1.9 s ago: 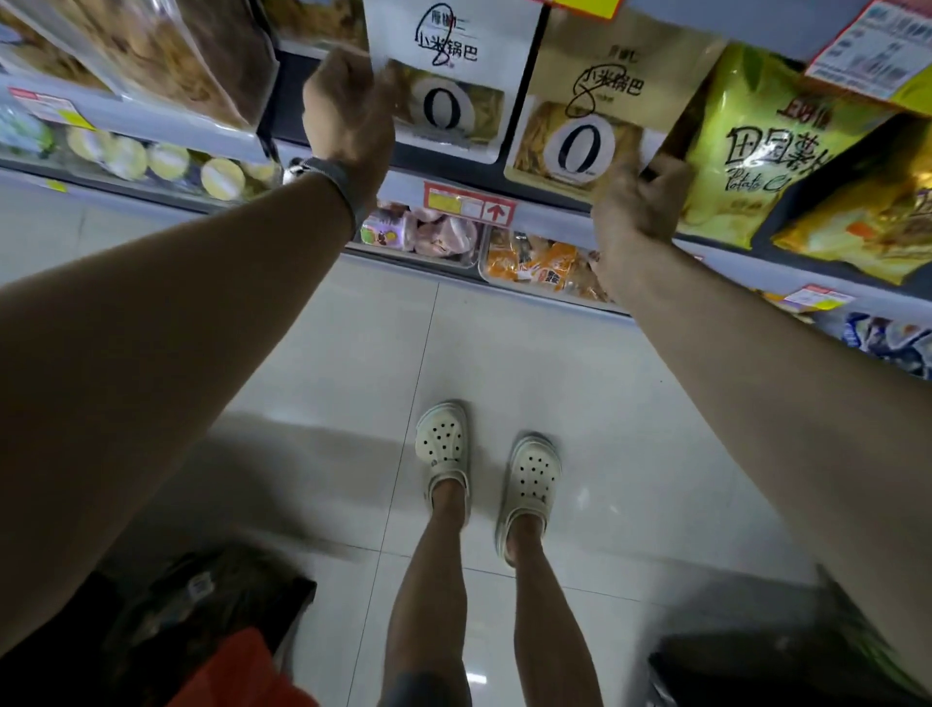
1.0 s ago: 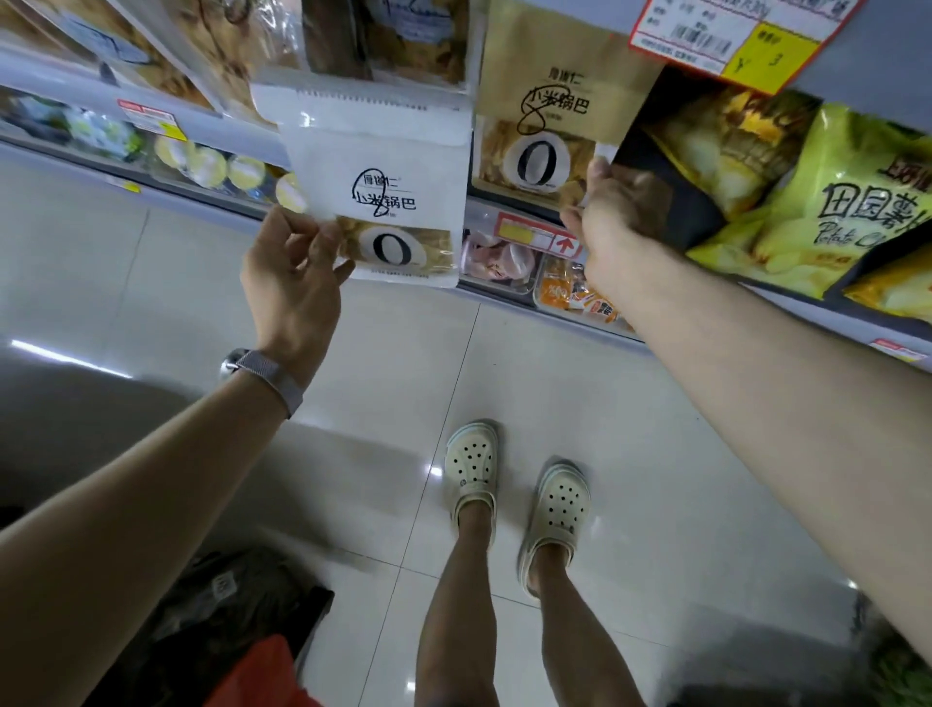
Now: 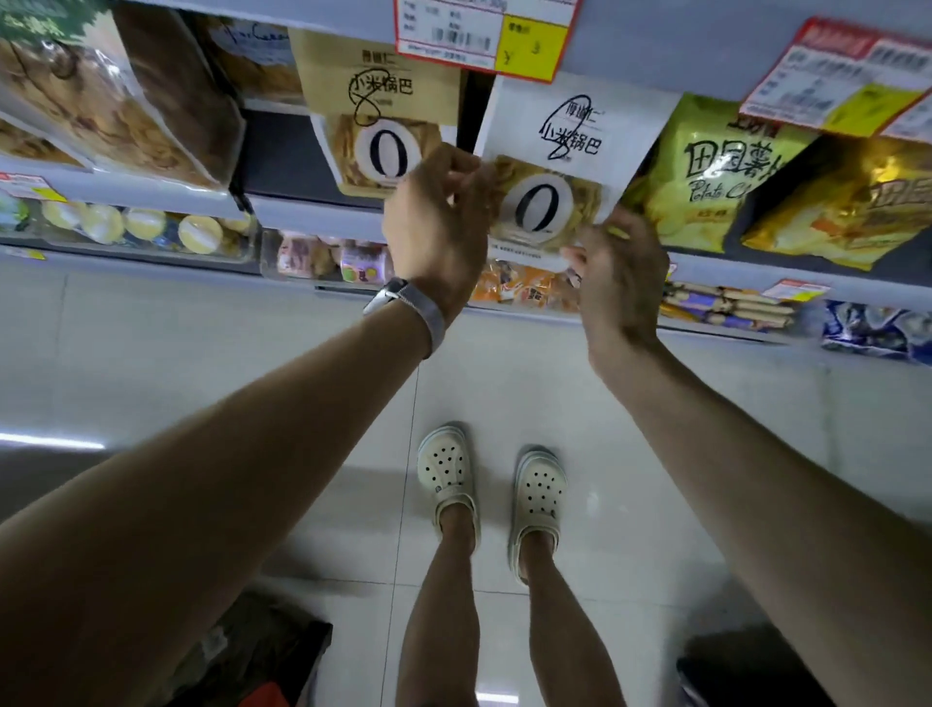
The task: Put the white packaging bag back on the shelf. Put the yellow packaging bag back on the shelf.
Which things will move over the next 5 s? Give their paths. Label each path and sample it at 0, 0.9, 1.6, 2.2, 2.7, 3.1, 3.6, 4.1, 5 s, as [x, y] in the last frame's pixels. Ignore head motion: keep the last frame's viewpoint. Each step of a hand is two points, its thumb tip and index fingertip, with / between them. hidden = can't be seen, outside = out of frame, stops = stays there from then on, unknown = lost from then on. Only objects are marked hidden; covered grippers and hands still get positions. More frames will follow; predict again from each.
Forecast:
white rice cracker pouch: [565, 157] [540, 142] [530, 151] stops
lime-yellow potato chip bag: [717, 172] [717, 172] [717, 172] [717, 172] [712, 174] [685, 250] [583, 301] [707, 262] [795, 185]
golden yellow potato chip bag: [848, 204] [848, 204] [848, 204] [848, 204] [855, 189] [835, 190] [698, 170] [703, 176] [703, 176]
left hand: [493, 153]/[485, 179] [485, 240]/[469, 166] [530, 304]/[518, 257] [742, 256]/[643, 188] [728, 214]/[660, 201] [693, 300]/[646, 282] [609, 349]/[560, 347] [729, 321]/[673, 314] [839, 233]/[778, 211]
right hand: [580, 219]/[583, 214] [558, 198]/[575, 194] [597, 276]/[605, 239] [894, 295]/[922, 275] [856, 229]/[894, 203] [813, 253]/[858, 225] [698, 248]/[733, 197] [753, 296]/[778, 243] [827, 257]/[835, 224]

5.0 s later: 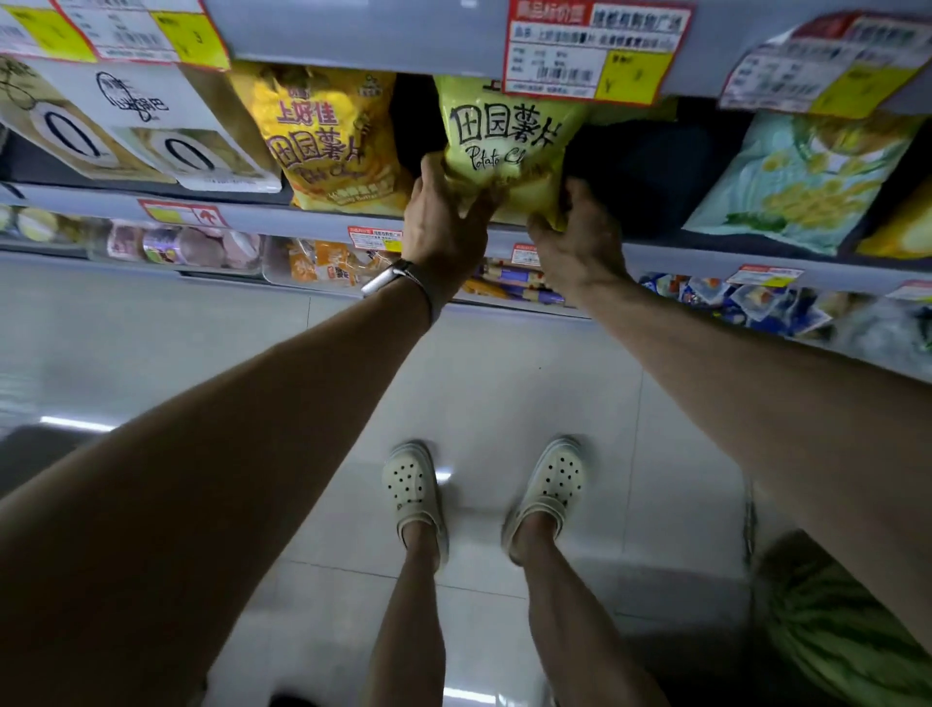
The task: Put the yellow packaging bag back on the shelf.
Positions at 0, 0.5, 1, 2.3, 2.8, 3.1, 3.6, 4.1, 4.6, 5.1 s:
lime-yellow potato chip bag: [507, 143] [508, 143] [495, 179] stops
golden yellow potato chip bag: [903, 230] [903, 230] [903, 230] [925, 181] [926, 187] [915, 201] [892, 227] [837, 264] outside outside
light blue snack bag: hidden hidden outside outside outside outside outside outside [893, 203] [893, 203]
left hand: [499, 186]/[455, 168] [492, 205]/[461, 184] [511, 311]/[500, 295] outside/[931, 180] outside unknown
right hand: [527, 215]/[549, 181] [539, 228]/[561, 185] [612, 300]/[634, 284] outside outside outside outside outside outside outside

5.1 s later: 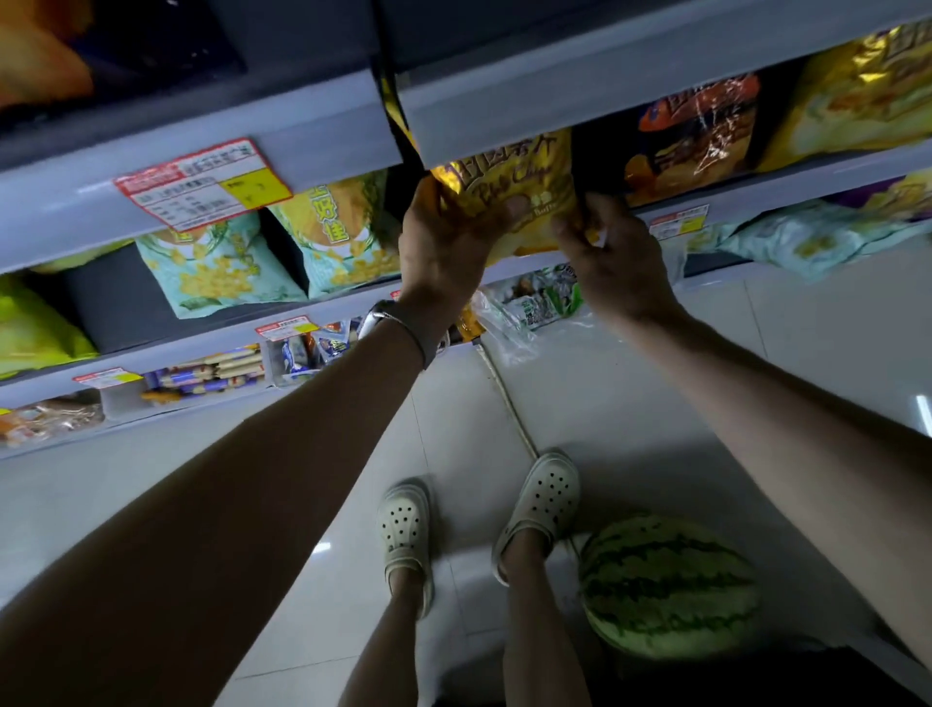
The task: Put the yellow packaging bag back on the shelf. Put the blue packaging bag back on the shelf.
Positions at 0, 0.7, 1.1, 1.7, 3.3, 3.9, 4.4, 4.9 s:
dark blue flame-print chip bag: [692, 141] [692, 141] [692, 141] [692, 141] hidden hidden [578, 266] [646, 244]
golden yellow potato chip bag: [856, 99] [856, 99] [856, 99] [856, 99] hidden hidden [667, 118] [652, 135]
left hand: [525, 203]/[473, 191] [518, 199]/[489, 206] [507, 297]/[485, 254] [584, 402]/[585, 361] unknown
right hand: [559, 216]/[566, 206] [545, 236]/[564, 203] [556, 285]/[575, 244] [663, 437]/[662, 423] unknown

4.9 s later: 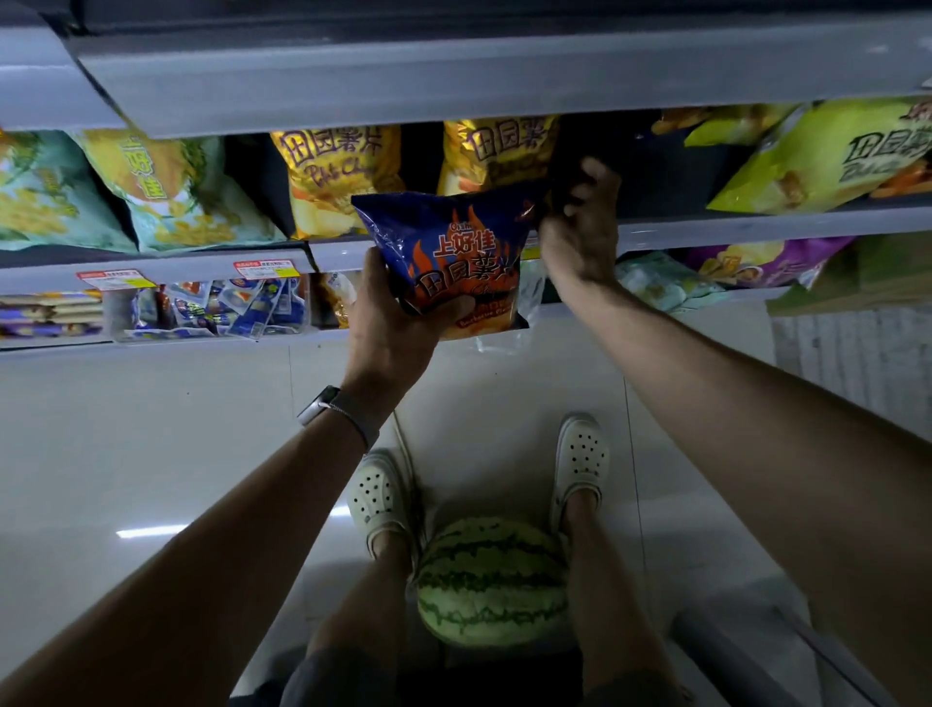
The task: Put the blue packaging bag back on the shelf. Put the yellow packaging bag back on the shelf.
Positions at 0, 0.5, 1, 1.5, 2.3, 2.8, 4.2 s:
dark blue flame-print chip bag: [459, 259] [659, 170] [676, 148] [672, 151] [677, 167] stops
lime-yellow potato chip bag: [827, 156] [827, 156] [827, 156] [827, 156] [827, 156] [841, 139] [733, 250]
dark blue flame-print chip bag: [906, 178] [906, 178] [906, 178] [906, 178] [906, 178] [906, 178] [833, 147]
left hand: [464, 304]/[413, 259] [670, 208]/[600, 166] [660, 177]/[618, 137] [654, 217]/[619, 178] [795, 296]/[781, 266] [885, 185]/[803, 128] [762, 293]/[685, 244]
right hand: [543, 215]/[576, 174] [700, 212]/[692, 203] [690, 185]/[694, 154] [693, 201]/[697, 166] outside outside [819, 169]/[854, 136]

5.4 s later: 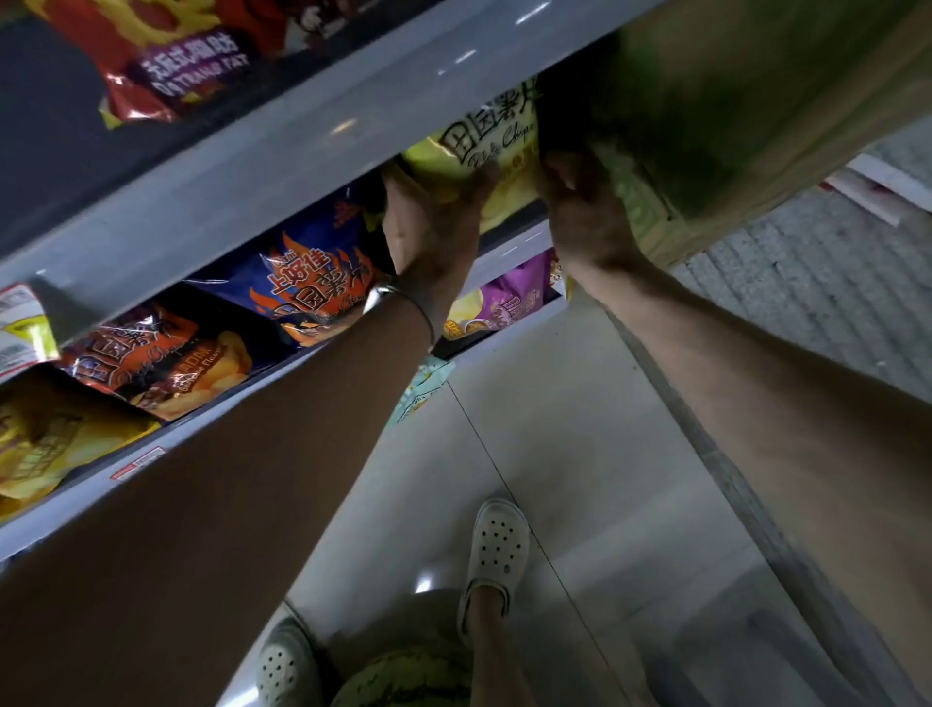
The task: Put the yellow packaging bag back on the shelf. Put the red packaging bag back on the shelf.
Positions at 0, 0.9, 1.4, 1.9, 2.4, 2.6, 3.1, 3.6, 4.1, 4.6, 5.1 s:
lime-yellow potato chip bag: [484, 153] [491, 207] stops
left hand: [502, 168]/[423, 162] [495, 254]/[457, 211] [425, 482]/[436, 404] unknown
right hand: [528, 164]/[525, 165] [538, 240]/[560, 202] [481, 449]/[517, 406] unknown

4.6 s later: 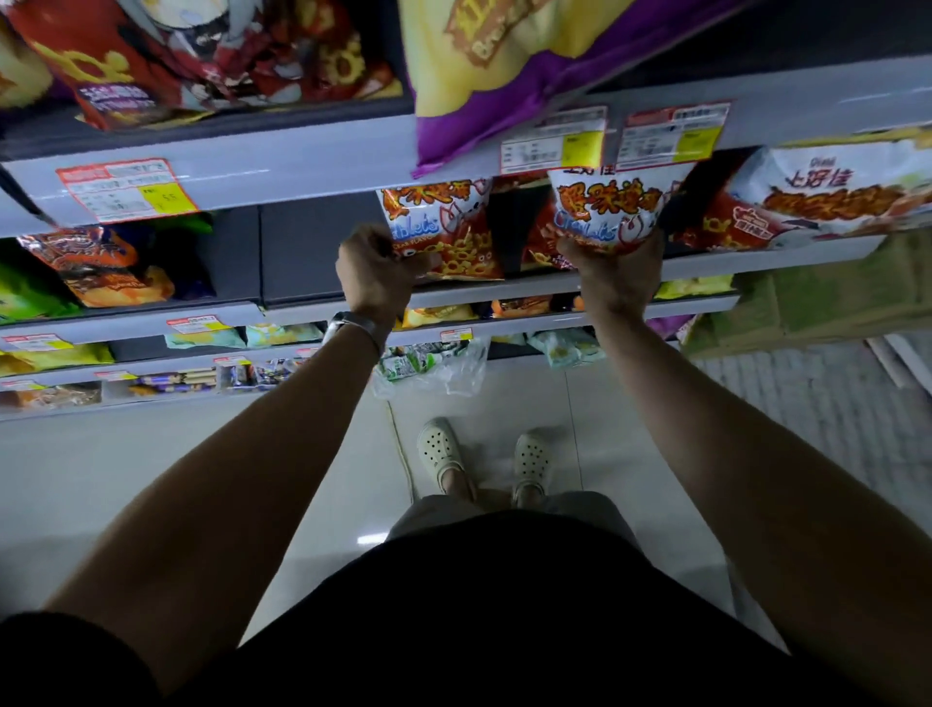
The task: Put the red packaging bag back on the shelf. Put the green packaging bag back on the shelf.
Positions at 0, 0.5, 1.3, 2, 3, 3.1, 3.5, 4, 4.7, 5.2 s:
red and white snack bag: [441, 229] [529, 217] [529, 226] [535, 218] [530, 220] [530, 220] [530, 220] [530, 220] [530, 220] hidden
red and white snack bag: [609, 214] [652, 214] [655, 215] [655, 215] [655, 215] [655, 215] [655, 215] [655, 215] hidden hidden
left hand: [441, 260]/[406, 251] [523, 251]/[489, 238] [532, 293]/[512, 263] [520, 235]/[498, 220] [519, 275]/[506, 257] [517, 304]/[511, 271] [480, 411]/[464, 395] [295, 472]/[291, 448] outside/[4, 454] outside
right hand: [557, 235]/[628, 218] [619, 236]/[684, 219] [636, 300]/[669, 283] [626, 276]/[646, 263] [614, 296]/[626, 292] [610, 307]/[617, 295] [522, 390]/[524, 371] [309, 444]/[330, 419] [17, 474]/[60, 447] outside

